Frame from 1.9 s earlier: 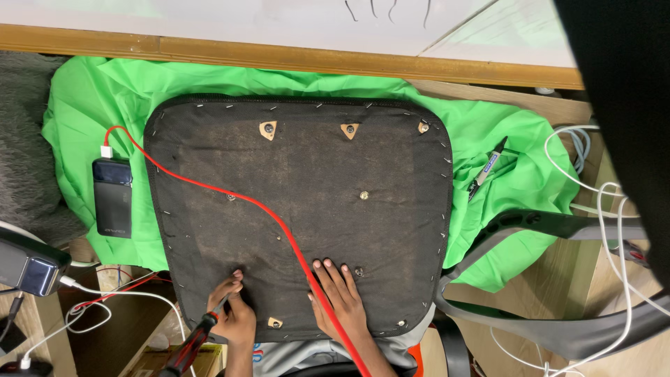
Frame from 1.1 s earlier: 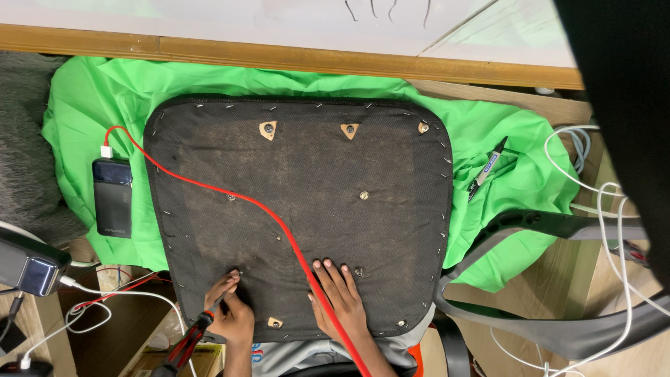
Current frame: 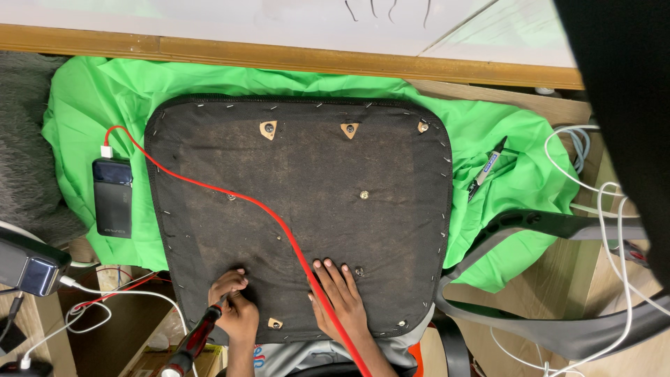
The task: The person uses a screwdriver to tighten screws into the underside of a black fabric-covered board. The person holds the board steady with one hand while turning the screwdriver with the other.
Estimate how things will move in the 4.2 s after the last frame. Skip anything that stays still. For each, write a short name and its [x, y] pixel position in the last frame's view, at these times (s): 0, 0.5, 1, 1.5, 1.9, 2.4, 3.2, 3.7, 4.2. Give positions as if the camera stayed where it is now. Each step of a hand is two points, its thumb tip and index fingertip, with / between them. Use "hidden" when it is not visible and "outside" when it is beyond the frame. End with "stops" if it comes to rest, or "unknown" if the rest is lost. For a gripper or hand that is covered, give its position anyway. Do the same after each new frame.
red and black screwdriver: [203, 327] [287, 318] [293, 323] [298, 308] [308, 299] [299, 299] [209, 309] [165, 327] [180, 316]
left hand: [234, 282]/[240, 284] [243, 288]/[253, 288] [257, 297]/[262, 294] [250, 297]/[259, 295] [294, 304]/[292, 287] [280, 291]/[279, 284] [229, 292]/[223, 289] [223, 294]/[207, 295] [223, 284]/[212, 282]
right hand: [311, 294]/[311, 277] [306, 302]/[309, 282] [326, 307]/[317, 296] [322, 327]/[330, 298] [343, 311]/[343, 298] [320, 308]/[334, 286] [321, 299]/[319, 289] stops

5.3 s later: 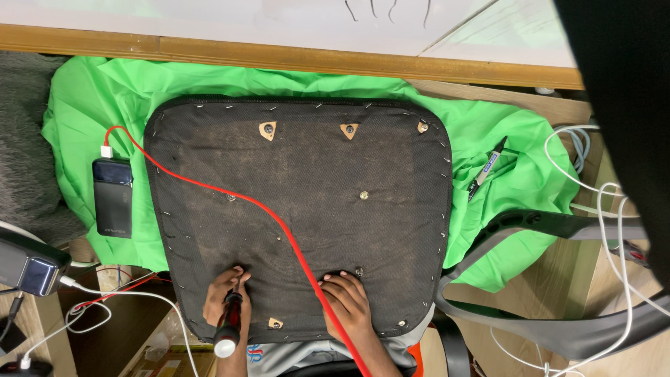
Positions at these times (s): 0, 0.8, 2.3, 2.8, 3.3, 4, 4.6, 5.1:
red and black screwdriver: [231, 311] [204, 325] [200, 326] [195, 322] [216, 330] [317, 261] [327, 272] [325, 270]
left hand: [241, 272]/[228, 282] [233, 280]/[221, 286] [235, 276]/[234, 278] [234, 276]/[233, 275] [235, 279]/[238, 281] [278, 288]/[281, 276] [299, 285]/[302, 273] [302, 282]/[302, 269]
right hand: [323, 297]/[320, 290] [323, 297]/[321, 290] [324, 298]/[320, 290] [324, 295]/[321, 291] [327, 290]/[322, 283] [330, 298]/[326, 285] [352, 293]/[356, 290] [369, 278]/[370, 275]

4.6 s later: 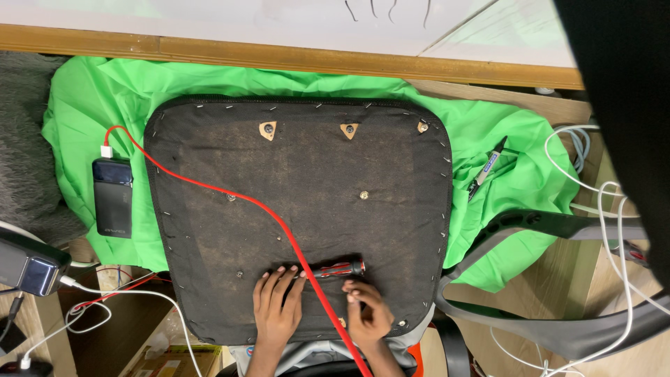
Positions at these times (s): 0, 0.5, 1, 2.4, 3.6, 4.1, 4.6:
red and black screwdriver: [327, 271] [325, 269] [315, 262] [432, 298] [404, 315] [354, 324] [366, 310]
small dark metal screw: hidden [366, 275] hidden [347, 269] stops
left hand: [299, 284]/[302, 273] [302, 281]/[302, 269] [295, 279]/[290, 268] [355, 305]/[356, 286] [359, 310]/[356, 280] [349, 303]/[353, 282] [358, 309]/[354, 283]
right hand: [352, 293]/[356, 290] [369, 277]/[370, 275] [342, 271]/[345, 270] [388, 287]/[406, 283] [370, 280]/[366, 274] [353, 282]/[358, 280] [356, 285]/[359, 275]

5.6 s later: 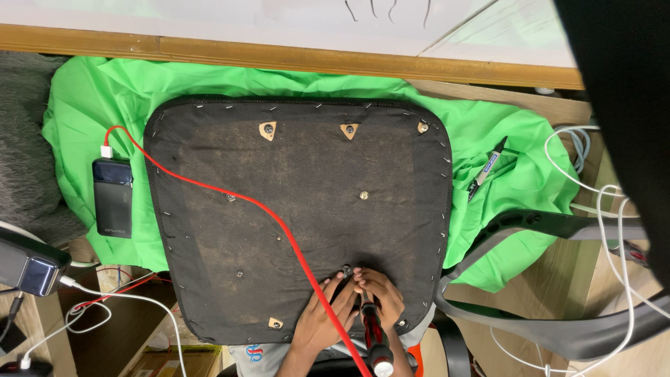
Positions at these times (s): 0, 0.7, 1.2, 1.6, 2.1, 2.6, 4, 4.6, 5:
red and black screwdriver: [372, 323] [384, 319] [380, 307] [363, 306] [365, 319] [352, 328] [380, 319] stops

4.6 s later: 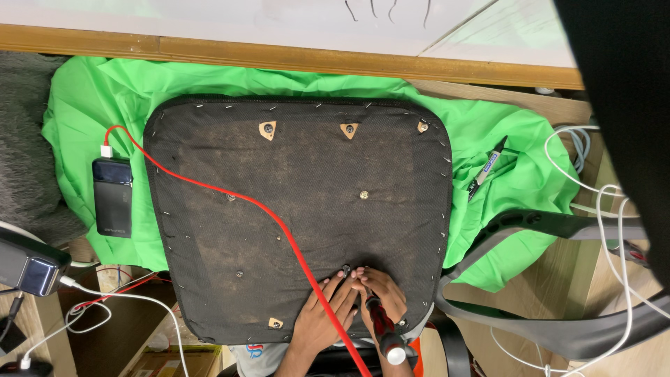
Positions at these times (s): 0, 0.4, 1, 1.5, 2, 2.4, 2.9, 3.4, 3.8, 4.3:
red and black screwdriver: [379, 315] [378, 316] [384, 316] [379, 308] [377, 308] [380, 309] [357, 322] [387, 315] [373, 313] [374, 315]

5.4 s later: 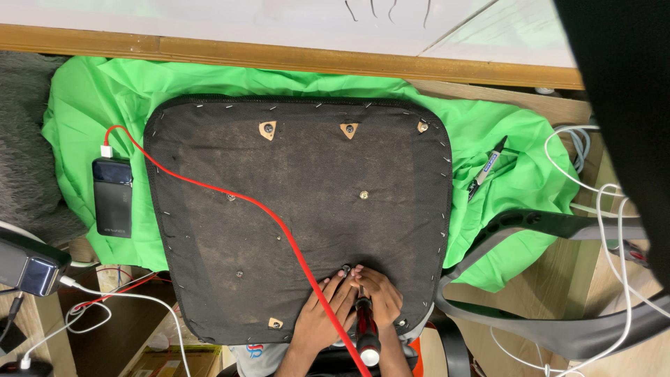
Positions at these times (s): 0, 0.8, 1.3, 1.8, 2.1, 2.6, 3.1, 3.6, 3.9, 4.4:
red and black screwdriver: [365, 316] [373, 312] [377, 311] [359, 318] [374, 316] stops
right hand: [354, 277]/[359, 273] [356, 291]/[358, 276] [362, 282]/[360, 277] [359, 281]/[355, 278] [363, 285]/[361, 278] [363, 278]/[362, 281] stops

